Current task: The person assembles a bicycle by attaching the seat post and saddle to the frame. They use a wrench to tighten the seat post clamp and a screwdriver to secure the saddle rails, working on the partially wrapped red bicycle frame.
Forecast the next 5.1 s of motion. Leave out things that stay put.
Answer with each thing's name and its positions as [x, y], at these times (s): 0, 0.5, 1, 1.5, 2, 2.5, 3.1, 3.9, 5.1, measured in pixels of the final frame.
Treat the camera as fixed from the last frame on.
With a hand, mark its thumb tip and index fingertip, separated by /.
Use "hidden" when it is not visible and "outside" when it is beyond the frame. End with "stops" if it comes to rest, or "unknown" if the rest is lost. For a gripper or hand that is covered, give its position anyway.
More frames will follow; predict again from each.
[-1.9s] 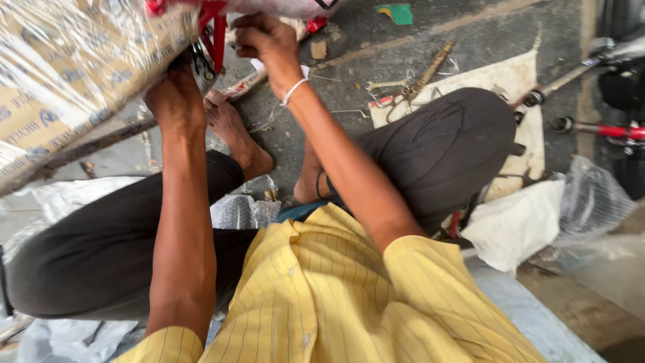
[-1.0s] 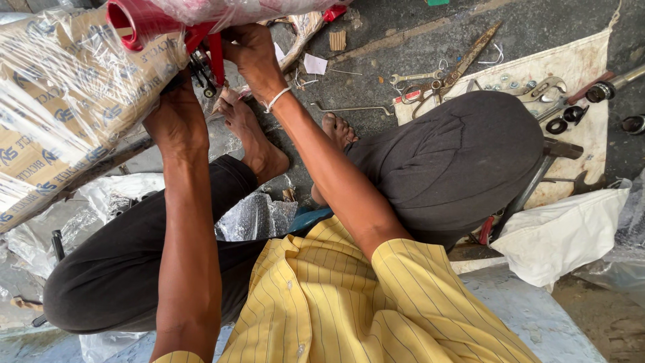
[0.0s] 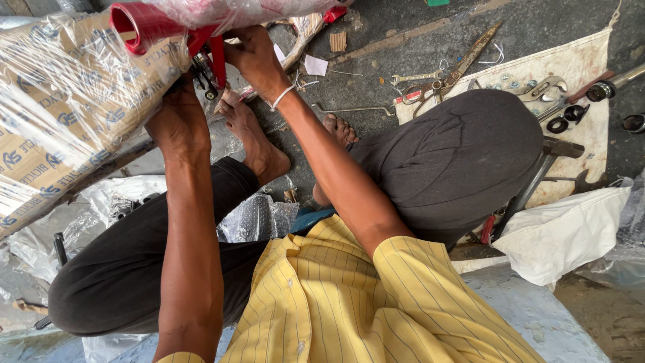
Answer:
long offset ring wrench: [354, 110] [354, 110] [354, 110] [354, 110] [354, 110] [354, 110] [325, 112] [246, 113] [241, 85]
right hand: [216, 47]/[206, 32] [214, 47]/[206, 30] [220, 47]/[209, 32] [219, 45]/[207, 28] [223, 46]/[211, 31] [221, 45]/[211, 28] [338, 108]/[336, 100] [274, 95]/[277, 90] [238, 59]/[237, 51]

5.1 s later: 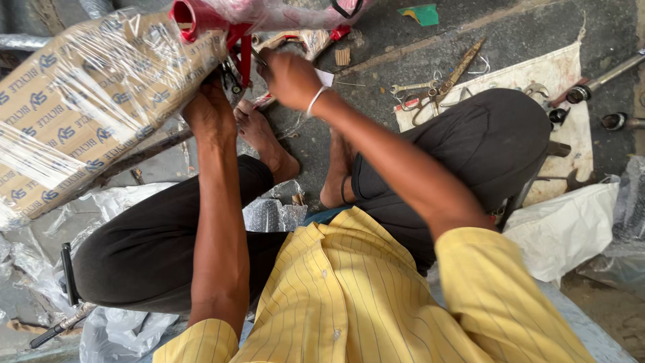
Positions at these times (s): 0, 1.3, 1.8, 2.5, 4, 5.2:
long offset ring wrench: [277, 74] [285, 68] [293, 64] [298, 75] [290, 82] [294, 76]
right hand: [265, 62]/[264, 56] [263, 52]/[267, 54] [263, 55]/[264, 61] [271, 52]/[280, 58] [258, 54]/[261, 54] [259, 54]/[264, 58]

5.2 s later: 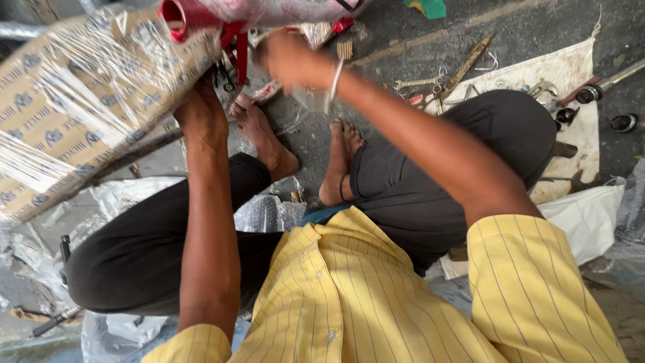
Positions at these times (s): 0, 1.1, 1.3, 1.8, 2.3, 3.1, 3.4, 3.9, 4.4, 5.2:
long offset ring wrench: [289, 81] [272, 72] [290, 62] [273, 75] [271, 79] [271, 72] [284, 76] [274, 72] [279, 64] [274, 66]
right hand: [254, 51]/[259, 55] [274, 77]/[265, 59] [265, 59]/[268, 63] [269, 73]/[258, 50] [275, 77]/[269, 63] [267, 66]/[261, 56] [259, 53]/[275, 65] [277, 78]/[260, 44] [274, 63]/[268, 50] [275, 72]/[263, 48]

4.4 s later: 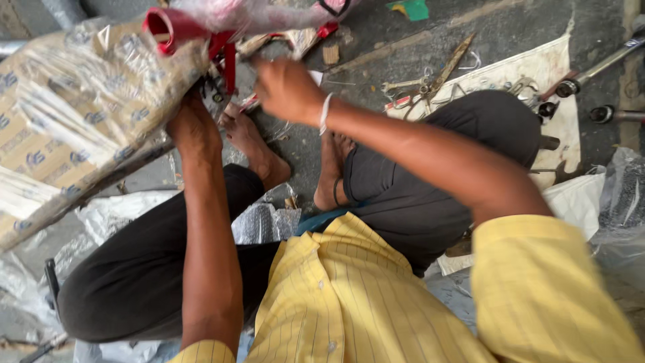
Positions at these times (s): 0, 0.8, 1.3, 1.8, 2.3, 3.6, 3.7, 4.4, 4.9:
long offset ring wrench: [270, 85] [266, 87] [268, 89] [287, 91] [284, 76] [282, 70] [280, 72] [292, 62] [284, 83]
right hand: [266, 84]/[259, 72] [267, 93]/[255, 70] [274, 94]/[271, 83] [270, 72]/[275, 74] [265, 70]/[280, 82] [258, 80]/[272, 78] [250, 61]/[261, 68] [292, 72]/[306, 84] [279, 91]/[280, 94]

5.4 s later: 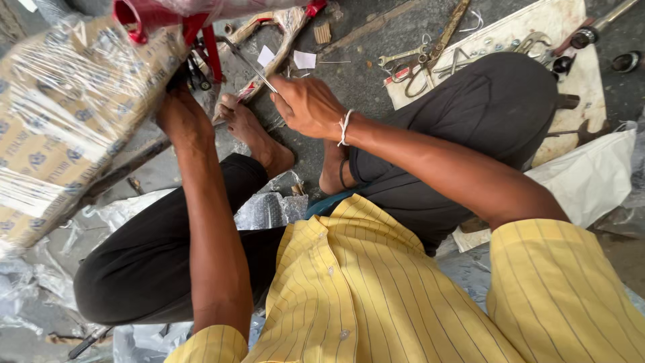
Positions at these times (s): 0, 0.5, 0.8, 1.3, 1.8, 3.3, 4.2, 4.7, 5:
long offset ring wrench: [268, 83] [258, 78] [304, 77] [354, 76] stops
small open-end wrench: [401, 55] [401, 55] [401, 55] [404, 54] [407, 52] [220, 73] [219, 28] [240, 6] [235, 31]
right hand: [279, 97]/[278, 90] [272, 92]/[276, 91] [286, 41]/[287, 35] [372, 74]/[372, 61] [377, 62]/[371, 49] [258, 47]/[258, 48] [242, 52]/[235, 57] [251, 28]/[245, 23] [250, 73]/[241, 56]

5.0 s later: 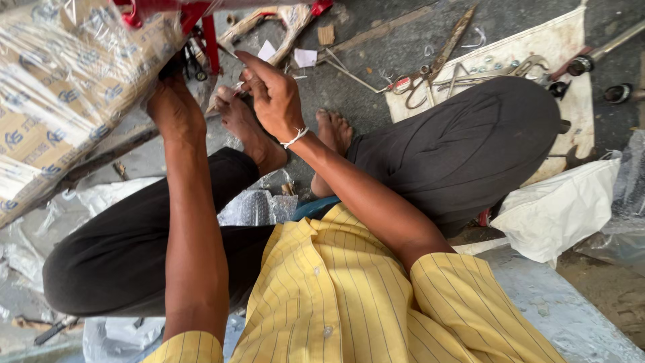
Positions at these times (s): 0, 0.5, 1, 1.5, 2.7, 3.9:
small open-end wrench: [232, 53] [231, 48] hidden hidden [273, 73] hidden
left hand: [147, 67]/[151, 52] [145, 66]/[146, 51] [148, 64]/[148, 47] [149, 64]/[147, 48] [166, 65]/[174, 66] [147, 58]/[158, 54]
right hand: [248, 72]/[240, 54] [247, 49]/[239, 41] [226, 5]/[228, 16] [226, 10]/[221, 11] [289, 67]/[285, 68] unknown

